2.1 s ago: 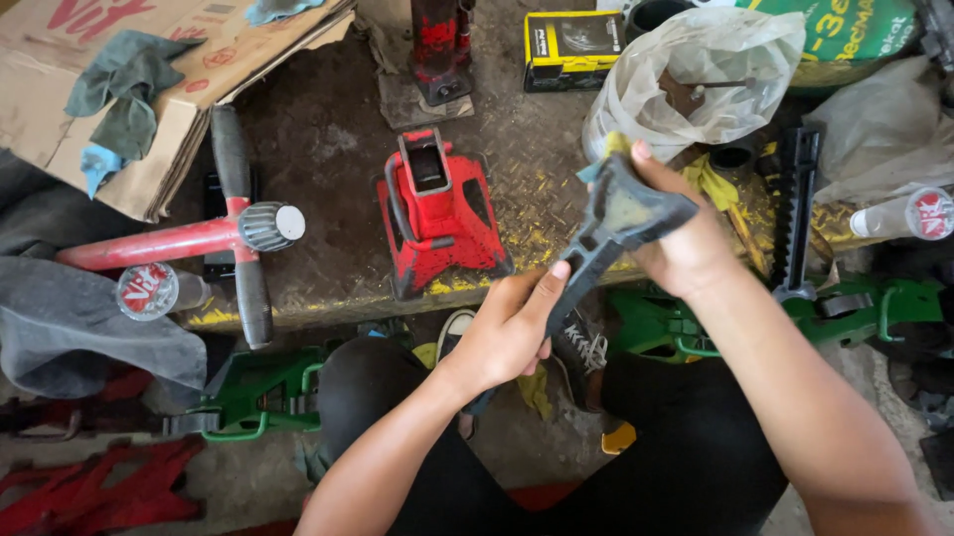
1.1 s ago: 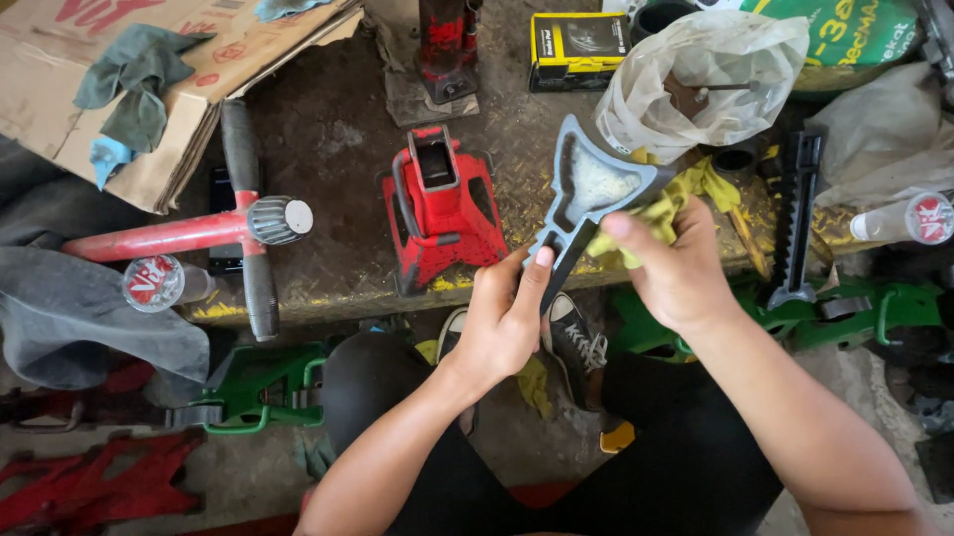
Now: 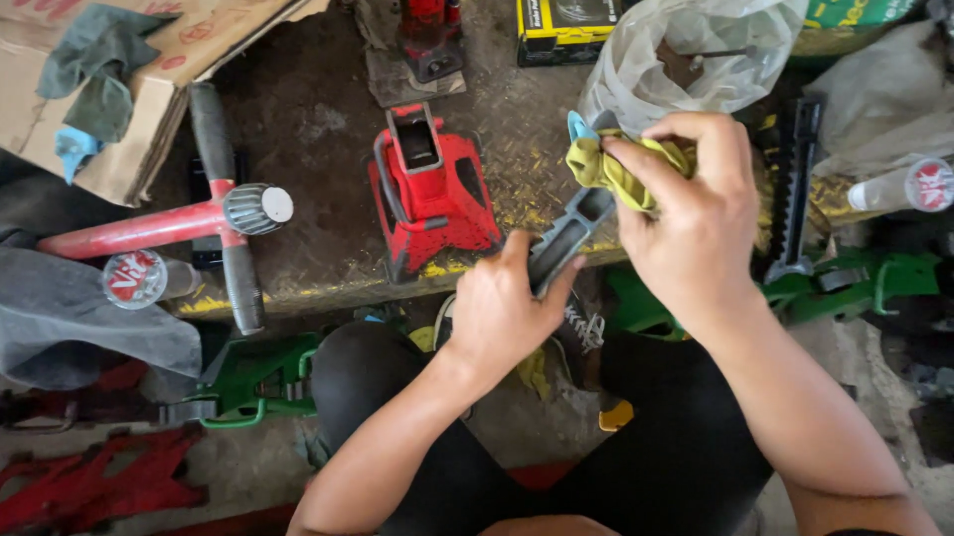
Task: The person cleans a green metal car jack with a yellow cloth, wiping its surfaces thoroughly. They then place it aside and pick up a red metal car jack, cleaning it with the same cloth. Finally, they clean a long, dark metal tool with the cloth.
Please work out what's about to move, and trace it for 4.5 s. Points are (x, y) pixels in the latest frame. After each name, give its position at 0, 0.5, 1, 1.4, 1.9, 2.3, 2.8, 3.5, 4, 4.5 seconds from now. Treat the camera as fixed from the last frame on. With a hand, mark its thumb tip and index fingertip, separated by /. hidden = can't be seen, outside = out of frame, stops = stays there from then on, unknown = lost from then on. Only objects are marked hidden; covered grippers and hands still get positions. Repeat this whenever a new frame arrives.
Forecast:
dark metal toothed jack stand bar: (555, 250) (542, 243) (544, 171) (558, 242) (609, 252) (540, 240) (514, 222) (529, 258) (487, 198) (507, 224)
yellow and blue cloth bunch: (623, 164) (603, 181) (534, 240) (683, 121) (571, 225) (584, 206) (633, 138) (535, 196) (498, 269) (549, 204)
left hand: (583, 264)/(533, 259) (564, 253)/(517, 241) (544, 265)/(534, 237) (587, 257)/(554, 250) (595, 254)/(624, 318) (487, 202)/(563, 280) (466, 213)/(549, 259) (511, 242)/(545, 231) (481, 226)/(503, 209) (525, 265)/(535, 227)
right hand: (621, 187)/(620, 156) (609, 206)/(612, 175) (557, 276)/(530, 245) (713, 150)/(674, 110) (688, 159)/(650, 132) (588, 194)/(553, 213) (617, 194)/(622, 175) (568, 210)/(560, 181) (527, 289)/(517, 262) (572, 217)/(548, 199)

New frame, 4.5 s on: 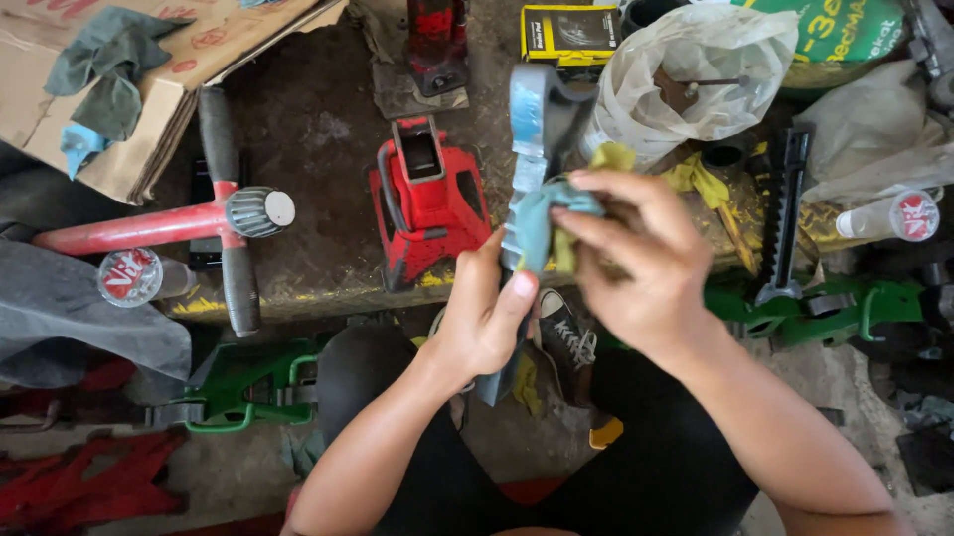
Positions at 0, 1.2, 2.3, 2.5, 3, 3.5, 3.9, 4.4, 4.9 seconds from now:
dark metal toothed jack stand bar: (516, 235) (485, 229) (478, 230) (472, 231) (493, 227) (518, 242) (512, 225) (542, 269) (554, 265)
yellow and blue cloth bunch: (558, 216) (512, 298) (508, 393) (496, 389) (552, 263) (506, 379) (521, 283) (587, 211) (611, 178)
left hand: (536, 275)/(541, 239) (461, 255)/(507, 244) (434, 228)/(502, 240) (428, 224)/(500, 235) (446, 224)/(524, 252) (472, 238)/(537, 270) (467, 242)/(536, 270) (511, 270)/(560, 293) (536, 291)/(562, 304)
right hand: (579, 229)/(557, 212) (516, 323)/(507, 302) (524, 423)/(514, 400) (514, 410)/(503, 386) (569, 273)/(584, 239) (526, 402)/(517, 375) (539, 292)/(540, 270) (576, 226)/(599, 204) (609, 182)/(630, 156)

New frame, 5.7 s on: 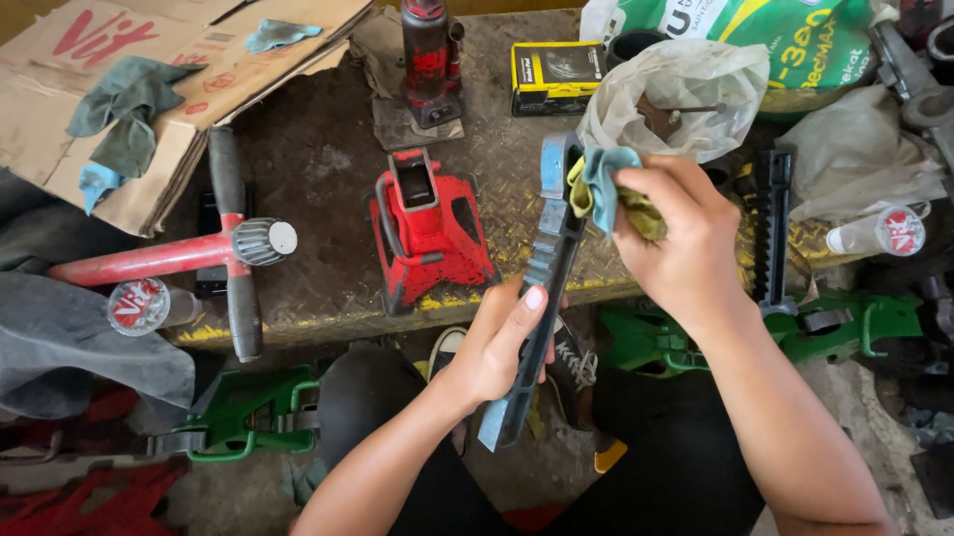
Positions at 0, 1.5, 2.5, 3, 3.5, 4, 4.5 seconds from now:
dark metal toothed jack stand bar: (546, 274) (544, 268) (498, 276) (489, 286) (501, 286) (517, 300) (539, 297)
yellow and blue cloth bunch: (608, 189) (604, 263) (562, 261) (543, 251) (542, 270) (598, 242) (604, 233)
left hand: (532, 289)/(561, 309) (569, 303)/(569, 279) (498, 265)/(546, 276) (482, 260)/(518, 313) (500, 278)/(522, 321) (497, 270)/(526, 337) (527, 296)/(538, 343)
right hand: (610, 201)/(620, 175) (571, 268)/(570, 245) (551, 292)/(545, 235) (545, 273)/(540, 238) (548, 284)/(550, 257) (588, 253)/(614, 226) (591, 241)/(607, 219)

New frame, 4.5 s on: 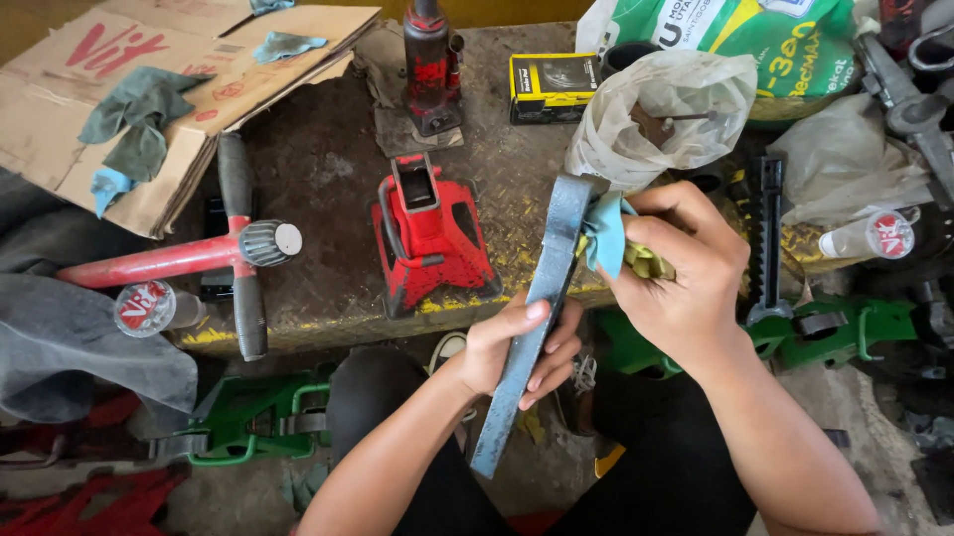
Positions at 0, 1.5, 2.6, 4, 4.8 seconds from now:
dark metal toothed jack stand bar: (544, 301) (517, 323) (512, 313) (501, 301) (500, 303)
yellow and blue cloth bunch: (611, 238) (536, 298) (551, 296) (525, 338) (535, 327)
left hand: (533, 300)/(542, 348) (501, 259)/(548, 290) (495, 254)/(555, 274) (475, 231)/(544, 273) (465, 234)/(520, 267)
right hand: (597, 246)/(615, 224) (544, 333)/(540, 303) (535, 311)/(542, 287) (533, 359)/(523, 328) (540, 352)/(530, 329)

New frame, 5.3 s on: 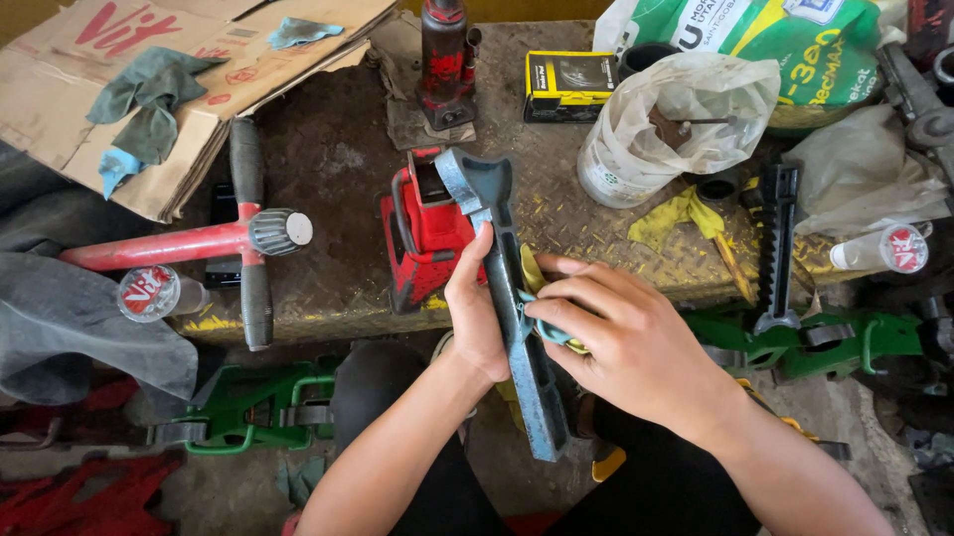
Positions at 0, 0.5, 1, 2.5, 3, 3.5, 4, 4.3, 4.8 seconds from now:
yellow and blue cloth bunch: (547, 322) (546, 323) (549, 325) (532, 335) (547, 348) (546, 348) (541, 364) (541, 372) (555, 390)
left hand: (473, 229)/(546, 259) (476, 224)/(564, 257) (481, 227)/(566, 266) (453, 220)/(555, 270) (457, 219)/(559, 277) (455, 222)/(553, 280) (471, 222)/(562, 298) (471, 226)/(565, 302) (465, 217)/(562, 294)
right hand: (548, 344)/(536, 314) (548, 343)/(535, 312) (550, 345)/(538, 317) (539, 378)/(528, 339) (562, 392)/(538, 352) (563, 405)/(528, 353) (579, 401)/(533, 367) (569, 414)/(528, 384) (550, 417)/(538, 384)

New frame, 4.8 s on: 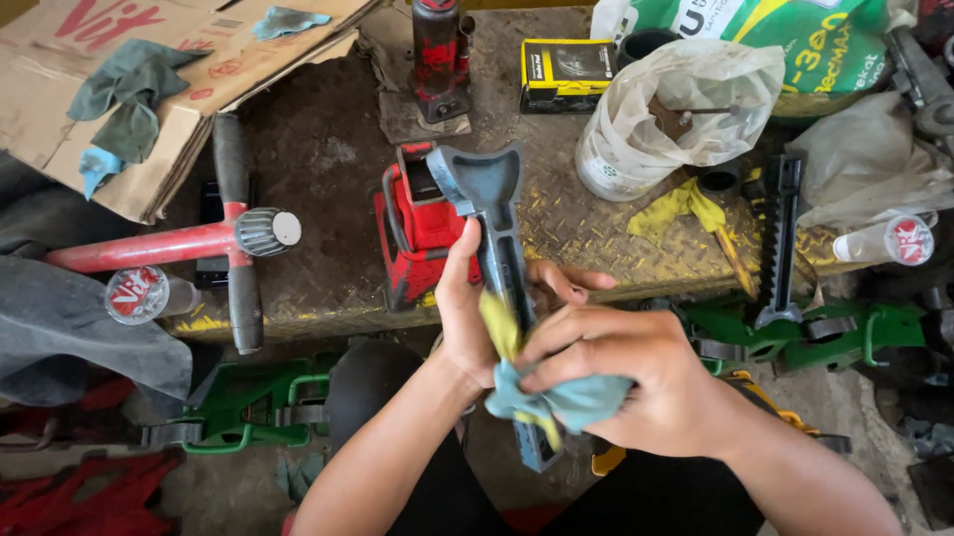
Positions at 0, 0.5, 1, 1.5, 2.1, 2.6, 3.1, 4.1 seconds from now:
dark metal toothed jack stand bar: (510, 290) (505, 288) (528, 319) (528, 309) (542, 305) (530, 303) stops
yellow and blue cloth bunch: (552, 390) (529, 348) (539, 290) (563, 270) (604, 224) (576, 239) (598, 230) (577, 274)
left hand: (456, 217)/(556, 292) (454, 219)/(580, 271) (488, 231)/(546, 265) (501, 236)/(567, 310) (525, 235)/(566, 329) (517, 231)/(552, 318) (526, 234)/(546, 317) (539, 248)/(560, 289)
right hand: (548, 417)/(533, 384) (551, 380)/(529, 347) (556, 314)/(539, 282) (565, 286)/(560, 250) (592, 225)/(612, 202) (576, 246)/(573, 217) (596, 237)/(588, 203) (547, 243)/(552, 244)

